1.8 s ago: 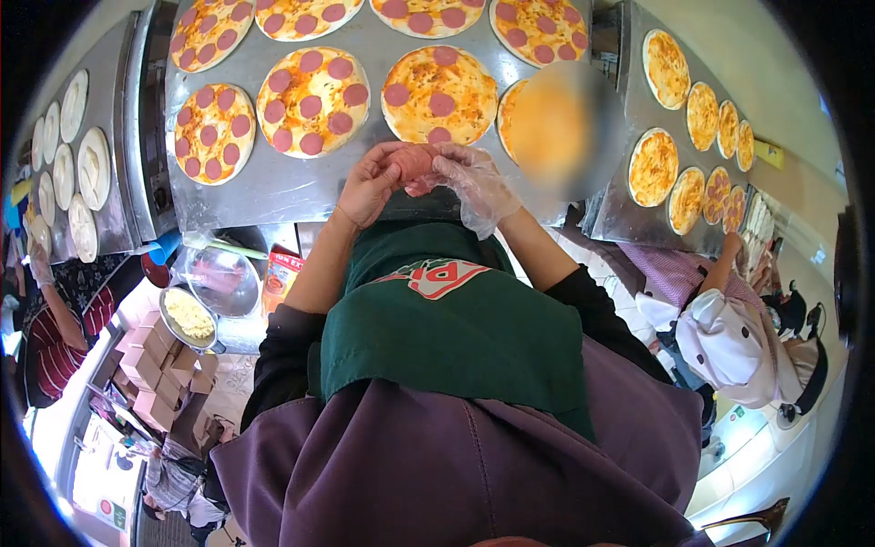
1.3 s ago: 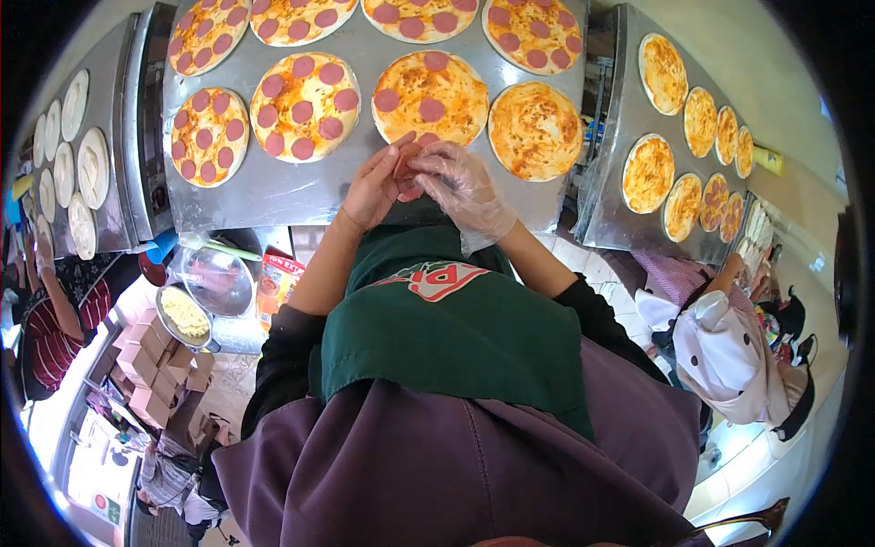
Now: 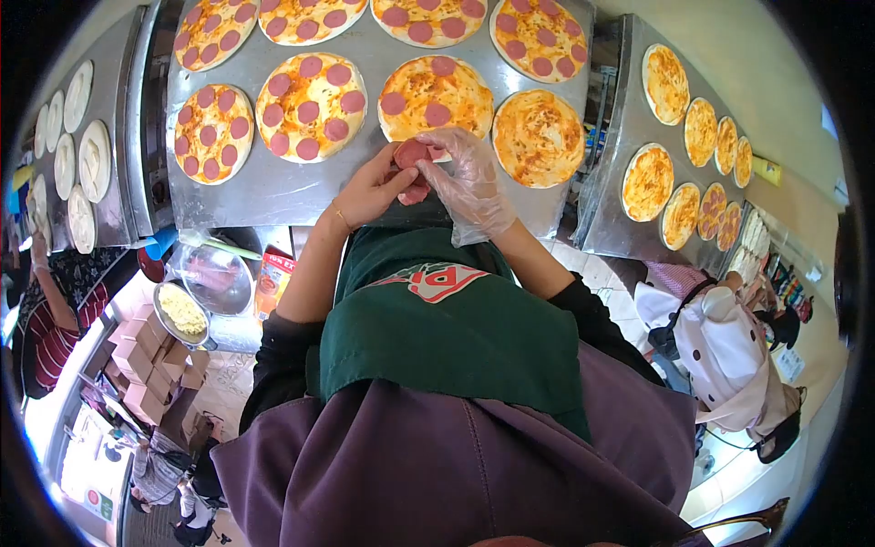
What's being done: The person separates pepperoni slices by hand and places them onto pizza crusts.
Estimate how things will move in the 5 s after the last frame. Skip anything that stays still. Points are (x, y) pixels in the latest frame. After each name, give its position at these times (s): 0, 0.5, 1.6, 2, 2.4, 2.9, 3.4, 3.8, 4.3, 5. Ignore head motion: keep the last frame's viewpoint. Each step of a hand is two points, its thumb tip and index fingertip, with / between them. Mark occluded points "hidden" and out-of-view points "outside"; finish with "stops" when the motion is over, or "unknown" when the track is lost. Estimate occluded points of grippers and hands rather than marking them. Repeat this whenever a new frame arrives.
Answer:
stack of pepperoni slices: (410, 155) (409, 158) (421, 171) (423, 165) (406, 167) (413, 157) stops
round pepperoni slice: hidden hidden hidden (447, 174) (481, 127) (481, 117) stops
left hand: (414, 168)/(421, 147) (407, 174)/(411, 149) (423, 187)/(427, 163) (425, 182)/(430, 157) (406, 164)/(409, 147) (411, 156)/(409, 138) (415, 156)/(411, 139) (419, 175)/(414, 147) stops
right hand: (425, 164)/(425, 140) (426, 166)/(426, 142) (432, 180)/(428, 169) (452, 177)/(443, 167) (486, 127)/(483, 123) (478, 122)/(479, 106) (437, 153)/(435, 138) (429, 161)/(429, 148) (423, 166)/(424, 153) (421, 159)/(418, 153)

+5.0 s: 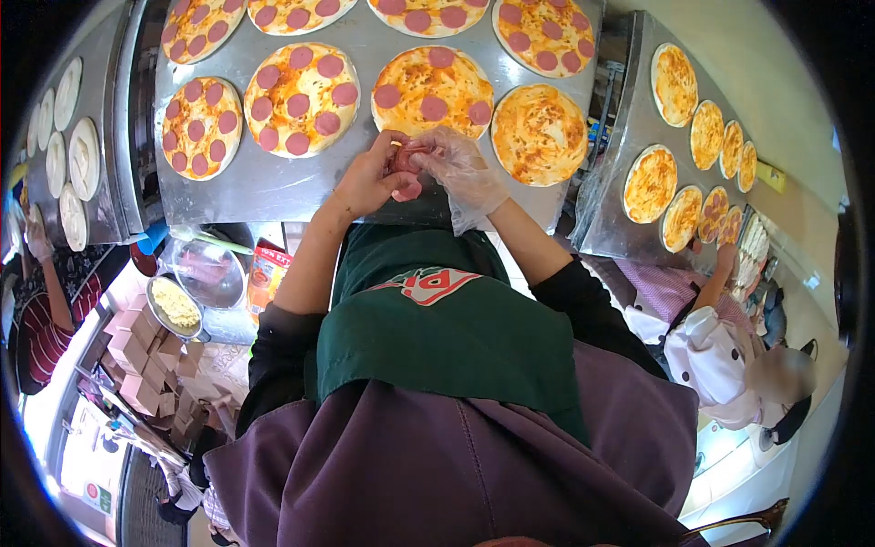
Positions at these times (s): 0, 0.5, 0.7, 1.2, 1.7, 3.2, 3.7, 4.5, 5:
stack of pepperoni slices: (407, 157) (404, 160) (400, 156) (394, 160) (394, 166) (389, 176) (382, 171) (380, 164) (378, 138)
round pepperoni slice: hidden hidden hidden hidden hidden hidden (400, 178) (405, 72) (406, 69)
left hand: (409, 178)/(405, 144) (403, 177)/(403, 148) (397, 173)/(399, 144) (395, 179)/(394, 145) (394, 184)/(396, 152) (389, 197)/(390, 158) (383, 191)/(388, 154) (382, 163)/(379, 143) (385, 148)/(370, 127)
right hand: (415, 158)/(412, 151) (409, 164)/(405, 155) (405, 164)/(400, 147) (398, 162)/(394, 155) (401, 169)/(395, 161) (397, 182)/(391, 174) (404, 176)/(398, 168) (413, 68)/(410, 62) (393, 97)/(390, 82)

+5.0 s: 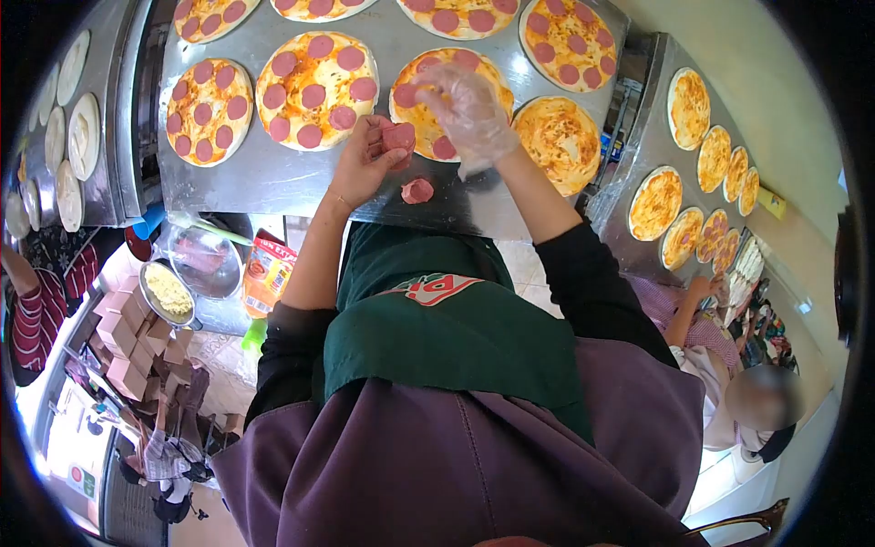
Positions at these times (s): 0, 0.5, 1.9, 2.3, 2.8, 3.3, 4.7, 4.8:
stack of pepperoni slices: (398, 139) (410, 141) (422, 166) (422, 171) (419, 171) (418, 166) (404, 162) (396, 158)
left hand: (404, 150)/(391, 127) (415, 156)/(405, 130) (425, 181)/(417, 145) (429, 185)/(421, 150) (423, 184)/(416, 150) (420, 181)/(413, 148) (402, 176)/(402, 140) (401, 173)/(397, 138)
right hand: (420, 99)/(418, 83) (423, 139)/(423, 126) (432, 169)/(428, 160) (432, 173)/(430, 165) (431, 176)/(430, 164) (427, 172)/(427, 160) (426, 158)/(426, 149) (443, 154)/(440, 147)

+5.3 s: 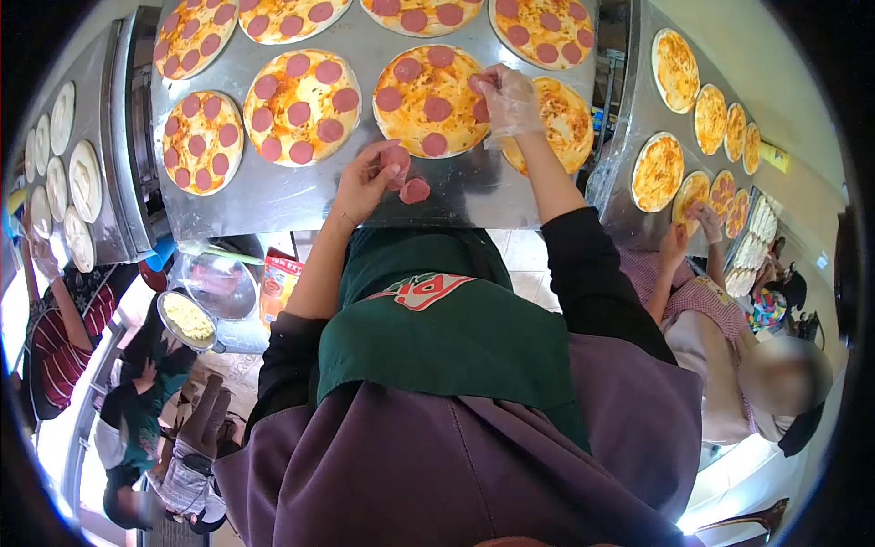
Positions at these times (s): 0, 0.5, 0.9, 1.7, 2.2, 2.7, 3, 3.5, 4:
stack of pepperoni slices: (394, 163) (398, 149) (400, 144) (386, 168) (390, 172) (392, 182) (387, 183) (366, 185) (368, 184)
round pepperoni slice: hidden hidden hidden hidden hidden hidden (402, 186) (407, 149) (400, 135)
left hand: (398, 167)/(398, 144) (399, 152)/(389, 133) (409, 155)/(389, 131) (386, 176)/(377, 153) (402, 187)/(386, 151) (403, 192)/(401, 163) (401, 188)/(395, 162) (369, 184)/(367, 163) (379, 186)/(372, 167)
right hand: (482, 83)/(485, 76) (488, 97)/(479, 83) (441, 137)/(444, 119) (410, 185)/(407, 171) (421, 170)/(414, 153) (412, 175)/(413, 172) (406, 186)/(407, 181) (416, 142)/(416, 135) (411, 140)/(409, 127)

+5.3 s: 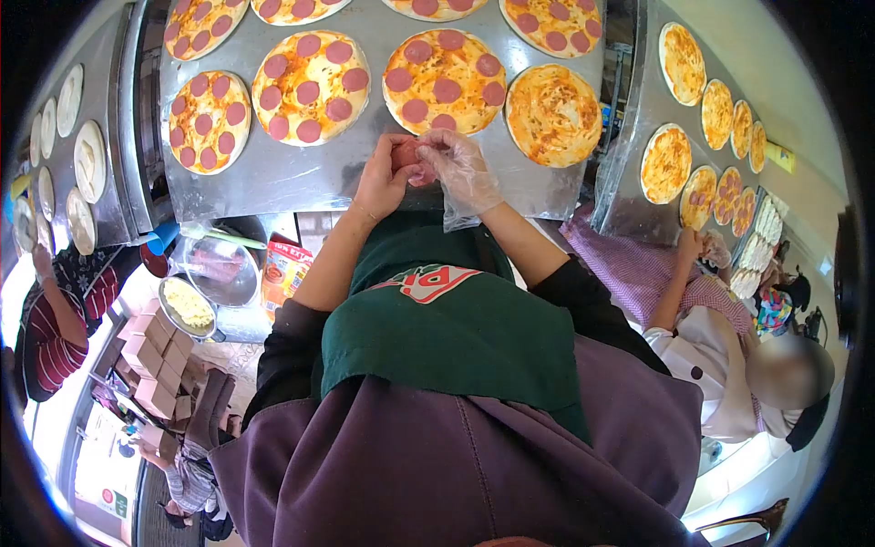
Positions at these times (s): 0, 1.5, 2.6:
left hand: (412, 167)/(408, 141) (414, 163)/(413, 139) (425, 172)/(430, 148)

